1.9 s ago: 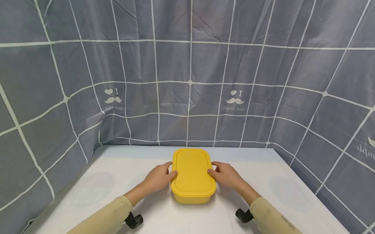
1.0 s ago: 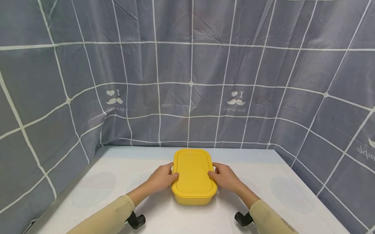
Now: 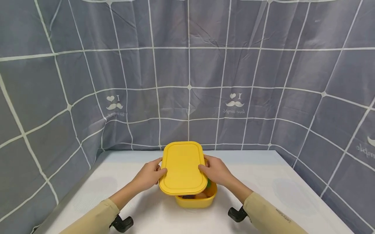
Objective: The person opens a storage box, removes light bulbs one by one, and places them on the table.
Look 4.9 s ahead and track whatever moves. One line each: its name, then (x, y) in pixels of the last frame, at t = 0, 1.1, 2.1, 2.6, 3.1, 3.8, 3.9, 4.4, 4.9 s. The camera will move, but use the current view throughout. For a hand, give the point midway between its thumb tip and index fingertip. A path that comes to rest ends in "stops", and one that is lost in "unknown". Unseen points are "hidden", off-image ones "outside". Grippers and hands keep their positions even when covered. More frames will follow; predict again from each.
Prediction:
yellow box lid: (183, 168) (156, 166) (141, 174) (135, 175) (130, 177) (131, 182) stops
left hand: (163, 163) (137, 163) (122, 171) (116, 171) (111, 173) (112, 178) (112, 179) (113, 180) (113, 182)
right hand: (197, 161) (172, 157) (158, 166) (153, 175) (147, 180) (147, 182) stops

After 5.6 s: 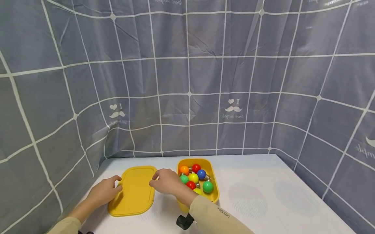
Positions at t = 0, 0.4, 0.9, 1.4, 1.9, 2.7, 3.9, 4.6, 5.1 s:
left hand: (119, 184) (132, 180) (151, 175) (164, 175) (173, 178) (176, 183) (176, 187) stops
right hand: (149, 184) (164, 178) (181, 171) (193, 171) (206, 170) (210, 173) (203, 161) (188, 158) (186, 162)

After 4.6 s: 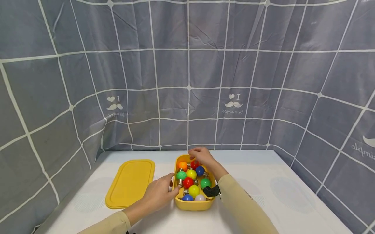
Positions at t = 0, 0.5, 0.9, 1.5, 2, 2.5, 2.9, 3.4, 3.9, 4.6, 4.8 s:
right hand: (187, 153) (184, 157) (185, 157) (192, 160) (193, 161) (192, 162) (193, 163) (191, 164) (191, 166) stops

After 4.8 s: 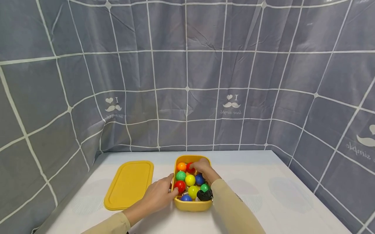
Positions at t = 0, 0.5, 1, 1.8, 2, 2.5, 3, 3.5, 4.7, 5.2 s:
red light bulb: (190, 168) (191, 168) (191, 161) (208, 153) (215, 153) (228, 161) (234, 165) (234, 165) hidden (234, 164)
right hand: (191, 168) (190, 169) (190, 164) (208, 154) (215, 154) (228, 163) (235, 166) (235, 165) (210, 153) (192, 154)

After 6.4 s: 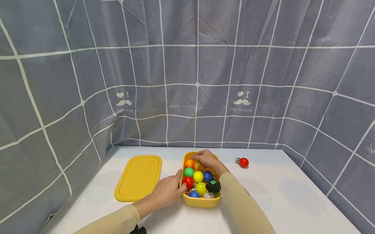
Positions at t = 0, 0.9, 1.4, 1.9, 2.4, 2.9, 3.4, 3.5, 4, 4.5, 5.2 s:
orange light bulb: (190, 164) (190, 164) (189, 164) (189, 164) (192, 160) (199, 150) (216, 149) (220, 150) (232, 156) (234, 163) (231, 163)
right hand: (190, 159) (192, 163) (190, 166) (190, 167) (192, 161) (200, 150) (217, 150) (220, 151) (233, 157) (236, 164) (234, 163)

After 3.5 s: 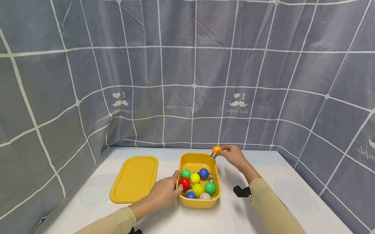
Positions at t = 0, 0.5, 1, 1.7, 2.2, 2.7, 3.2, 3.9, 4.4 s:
orange light bulb: (216, 151) (228, 157) (231, 163) (228, 164) stops
right hand: (217, 152) (229, 158) (232, 165) (230, 164) (228, 161) (220, 158) (210, 157) (193, 156) (187, 159)

